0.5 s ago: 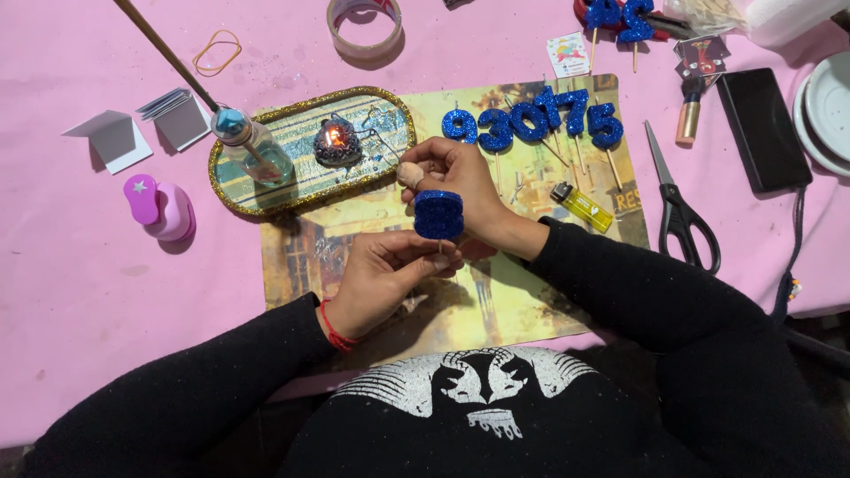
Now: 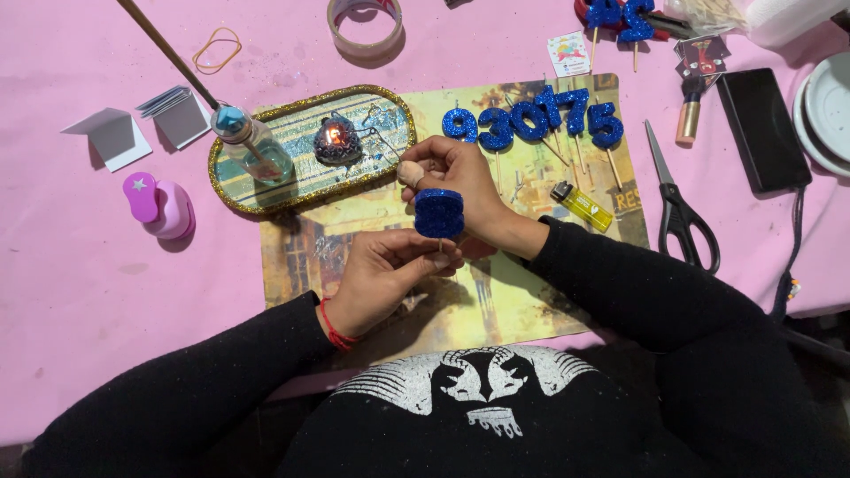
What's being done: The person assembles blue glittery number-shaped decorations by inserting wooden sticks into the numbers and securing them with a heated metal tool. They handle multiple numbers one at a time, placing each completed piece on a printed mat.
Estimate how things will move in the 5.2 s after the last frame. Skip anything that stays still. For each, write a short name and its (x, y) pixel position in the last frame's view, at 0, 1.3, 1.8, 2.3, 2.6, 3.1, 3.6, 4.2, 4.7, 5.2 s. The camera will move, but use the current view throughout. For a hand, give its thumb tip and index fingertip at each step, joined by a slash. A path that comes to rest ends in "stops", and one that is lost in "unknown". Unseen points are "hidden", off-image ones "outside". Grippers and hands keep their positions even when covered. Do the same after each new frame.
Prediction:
thin metal needle tool: (381, 138) (381, 138) (382, 137) (382, 138) (381, 138) (382, 137) (381, 137) (380, 136) (381, 137) (420, 75)
right hand: (400, 168)/(401, 159) (399, 169)/(401, 158) (399, 168)/(400, 158) (399, 169)/(401, 159) (399, 168)/(400, 159) (399, 168)/(401, 158) (400, 167)/(401, 157) (397, 167)/(399, 157) (398, 167)/(399, 157) (459, 120)/(456, 107)

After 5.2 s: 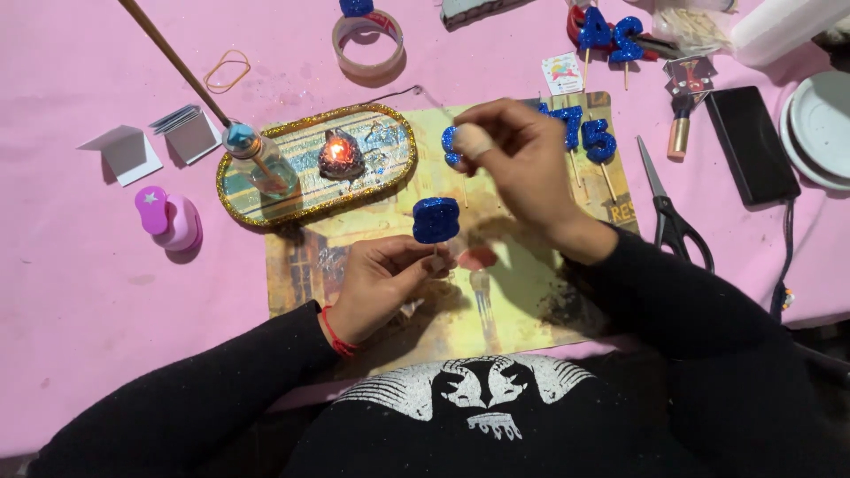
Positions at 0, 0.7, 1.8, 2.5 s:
blue glittery number 8 candle: (436, 219) (441, 233) (446, 245) (448, 246)
thin metal needle tool: (421, 92) (523, 203) (514, 216) (512, 219)
left hand: (442, 260)/(445, 249) (429, 252)/(433, 234) (433, 258)/(440, 243) (435, 259)/(442, 245)
right hand: (458, 134)/(455, 122) (592, 181)/(577, 184) (584, 204)/(566, 196) (585, 201)/(561, 201)

